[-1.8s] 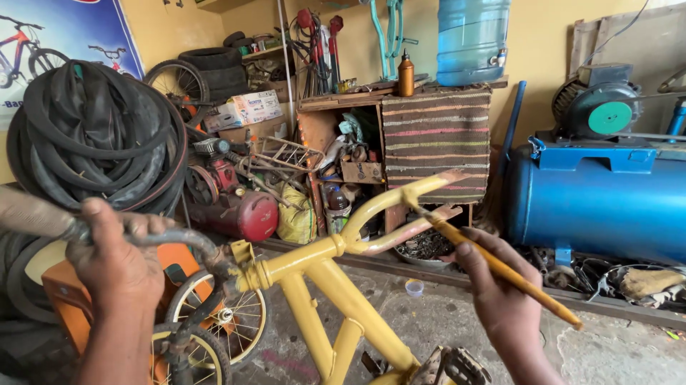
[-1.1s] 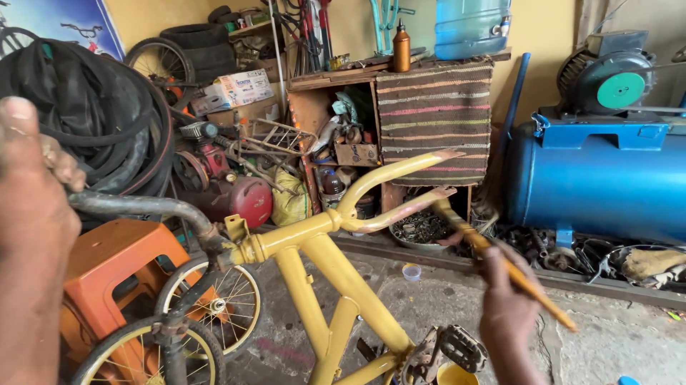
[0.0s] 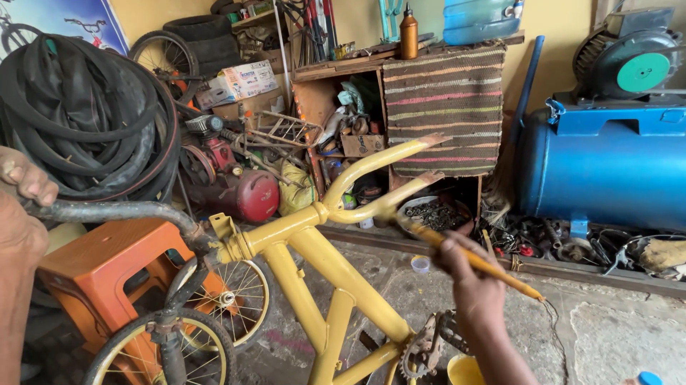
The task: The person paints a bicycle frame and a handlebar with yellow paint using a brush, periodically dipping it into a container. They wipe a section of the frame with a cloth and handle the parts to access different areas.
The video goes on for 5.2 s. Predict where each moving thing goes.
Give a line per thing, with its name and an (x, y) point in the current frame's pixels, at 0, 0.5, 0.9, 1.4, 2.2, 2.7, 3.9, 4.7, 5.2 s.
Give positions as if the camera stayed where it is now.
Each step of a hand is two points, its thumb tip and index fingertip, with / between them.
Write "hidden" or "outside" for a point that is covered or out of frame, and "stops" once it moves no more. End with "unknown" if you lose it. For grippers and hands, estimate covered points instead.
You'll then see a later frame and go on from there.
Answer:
yellow bicycle frame with fork and handlebar: (337, 271) (337, 243) (316, 244) (343, 300) (366, 254) (335, 293) (271, 347) (299, 319) (322, 264)
paintbrush with orange-yellow handle: (463, 255) (504, 258) (525, 269) (435, 197) (480, 164) (531, 148) (415, 165) (413, 130) (488, 129)
left hand: (9, 153)/(18, 175) (130, 204)/(133, 209) (251, 264)/(244, 263) (357, 206)/(344, 140) (260, 213)/(212, 154) (209, 253)/(186, 222) (225, 317)/(203, 294) (154, 345)/(137, 344) (232, 296)/(206, 294)
right hand: (447, 247)/(446, 238) (492, 247)/(488, 241) (510, 252)/(507, 247) (414, 176)/(407, 176) (433, 159)/(442, 155) (482, 144)/(487, 142) (374, 186)/(382, 161) (393, 154)/(391, 132) (447, 134)/(452, 123)

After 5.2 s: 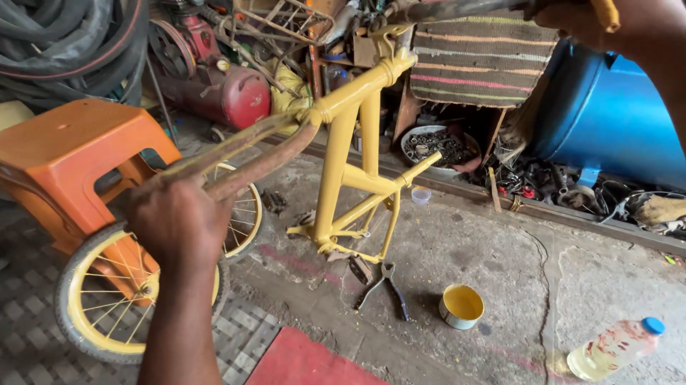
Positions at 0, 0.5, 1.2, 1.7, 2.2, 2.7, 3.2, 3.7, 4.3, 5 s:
yellow bicycle frame with fork and handlebar: (348, 174) (375, 163) (403, 160) (387, 133) (392, 139) (353, 135) (349, 132) (343, 134) (335, 135) (333, 139)
paintbrush with orange-yellow handle: (603, 11) (546, 191) (506, 317) (496, 284) (558, 245) (474, 80) (418, 103) (409, 64) (326, 61) (295, 60)
left hand: (231, 203)/(197, 199) (278, 165)/(244, 150) (327, 115)/(325, 109) (313, 85)/(305, 78) (275, 104)/(252, 82) (224, 134)/(206, 117) (216, 141)/(205, 126) (211, 147)/(199, 128) (214, 147)/(204, 133) (213, 148)/(195, 126)

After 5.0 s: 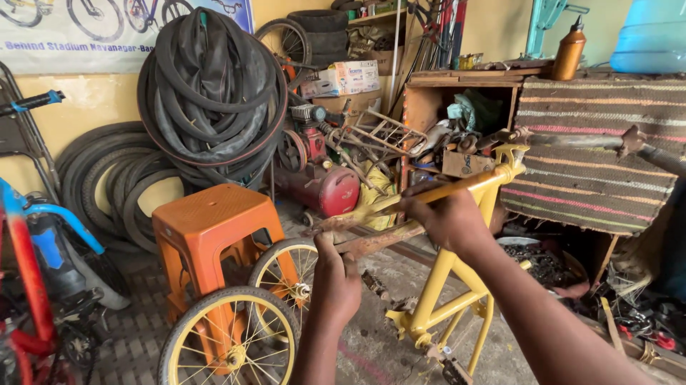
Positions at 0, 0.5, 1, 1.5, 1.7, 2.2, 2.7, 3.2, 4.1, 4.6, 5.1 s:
yellow bicycle frame with fork and handlebar: (459, 265) (453, 266) (458, 264) (461, 263) (462, 269) (449, 260) (451, 264) (462, 262) (463, 248) (479, 249) (464, 255)
paintbrush with orange-yellow handle: (434, 195) (410, 214) (441, 187) (460, 162) (438, 174) (584, 183) (485, 251) (485, 202) (494, 266) (500, 290) (530, 272)
left hand: (349, 255)/(338, 233) (347, 256)/(330, 229) (341, 258)/(328, 233) (349, 256)/(331, 231) (352, 251)/(337, 231) (326, 246)/(319, 246) (342, 243)/(331, 234) (346, 255)/(335, 235) (346, 240)/(336, 235) (357, 220)/(350, 214) (339, 214)/(337, 215)
right hand: (406, 204)/(410, 197) (396, 221)/(396, 213) (416, 192)/(418, 190) (441, 176)/(446, 177) (417, 186)/(419, 185) (512, 176)/(514, 177) (438, 243)/(442, 240) (450, 209)/(457, 206) (452, 255)/(455, 246) (469, 264)/(466, 259) (485, 244)/(486, 234)

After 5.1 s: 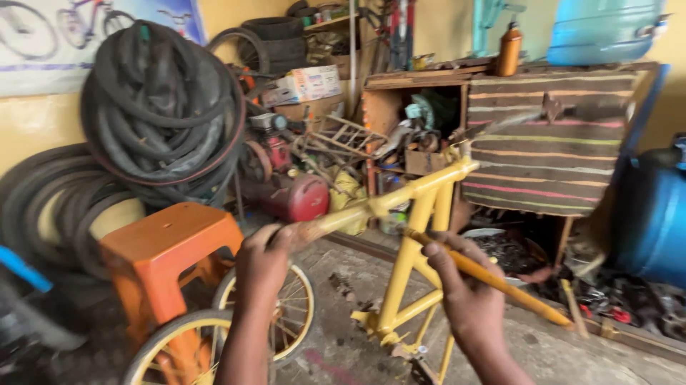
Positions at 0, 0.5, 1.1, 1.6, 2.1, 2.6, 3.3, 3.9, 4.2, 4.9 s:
yellow bicycle frame with fork and handlebar: (418, 259) (418, 262) (415, 272) (418, 268) (422, 268) (425, 268) (417, 265) (406, 268) (407, 269) (412, 269)
paintbrush with orange-yellow handle: (477, 272) (463, 259) (426, 213) (407, 208) (478, 229) (510, 254) (424, 267) (400, 274) (380, 270) (457, 245)
left hand: (290, 231)/(289, 231) (304, 222)/(308, 235) (314, 238)/(296, 225) (319, 246)/(303, 226) (325, 260)/(329, 248) (310, 256)/(319, 283) (313, 287)/(314, 289) (302, 291)/(301, 296) stops
right hand: (432, 248)/(435, 237) (409, 242)/(412, 230) (363, 231)/(360, 221) (363, 220)/(365, 207) (422, 239)/(422, 225) (465, 242)/(465, 235) (389, 269)/(392, 260) (360, 290)/(361, 277) (342, 285)/(341, 270) (418, 247)/(417, 239)

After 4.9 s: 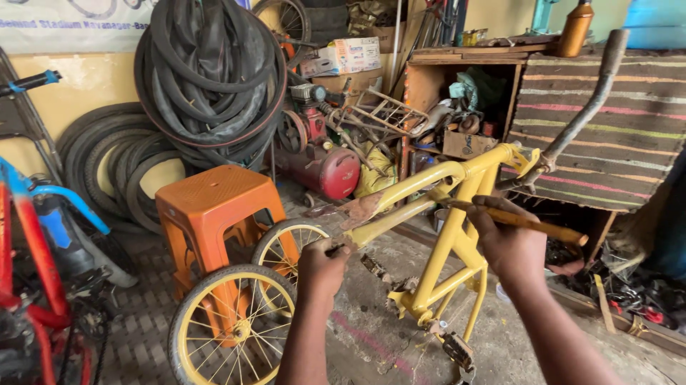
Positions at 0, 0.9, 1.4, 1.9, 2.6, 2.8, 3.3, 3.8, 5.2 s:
yellow bicycle frame with fork and handlebar: (458, 237) (455, 240) (447, 246) (454, 245) (471, 237) (479, 233) stops
paintbrush with orange-yellow handle: (509, 217) (504, 227) (508, 252) (520, 219) (613, 239) (638, 238) outside outside (572, 256)
left hand: (348, 249)/(347, 251) (348, 248)/(333, 245) (342, 247)/(329, 237) (341, 245)/(328, 232) (349, 246)/(332, 216) (349, 245)/(335, 216) (352, 245)/(335, 217) (364, 230)/(349, 234) (359, 192)/(348, 178)
right hand: (469, 215)/(466, 209) (437, 226)/(434, 210) (433, 254)/(430, 233) (457, 215)/(454, 203) (567, 218)/(559, 212) (600, 218)/(586, 213) (679, 229)/(663, 221) (681, 240)/(660, 235) (541, 231)/(522, 226)

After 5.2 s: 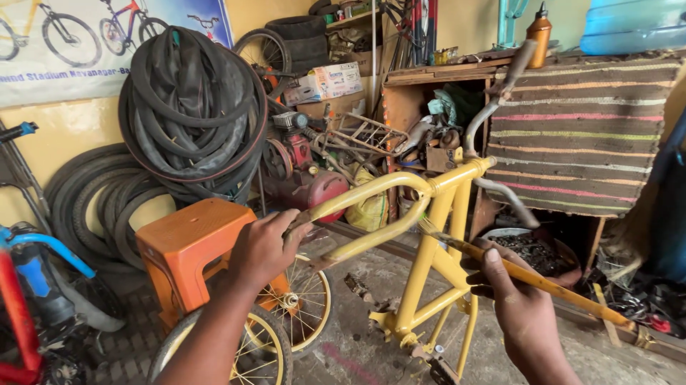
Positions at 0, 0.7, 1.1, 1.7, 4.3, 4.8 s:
yellow bicycle frame with fork and handlebar: (437, 257) (426, 251) (425, 252) (419, 250) hidden hidden
paintbrush with orange-yellow handle: (525, 276) (477, 240) (442, 196) (478, 183) outside outside
left hand: (308, 226)/(298, 212) (293, 219)/(288, 219) (292, 225)/(291, 221) (306, 242)/(286, 218) unknown
right hand: (491, 253)/(477, 246) (423, 236)/(427, 226) (397, 204)/(403, 196) (436, 185)/(444, 179) outside outside

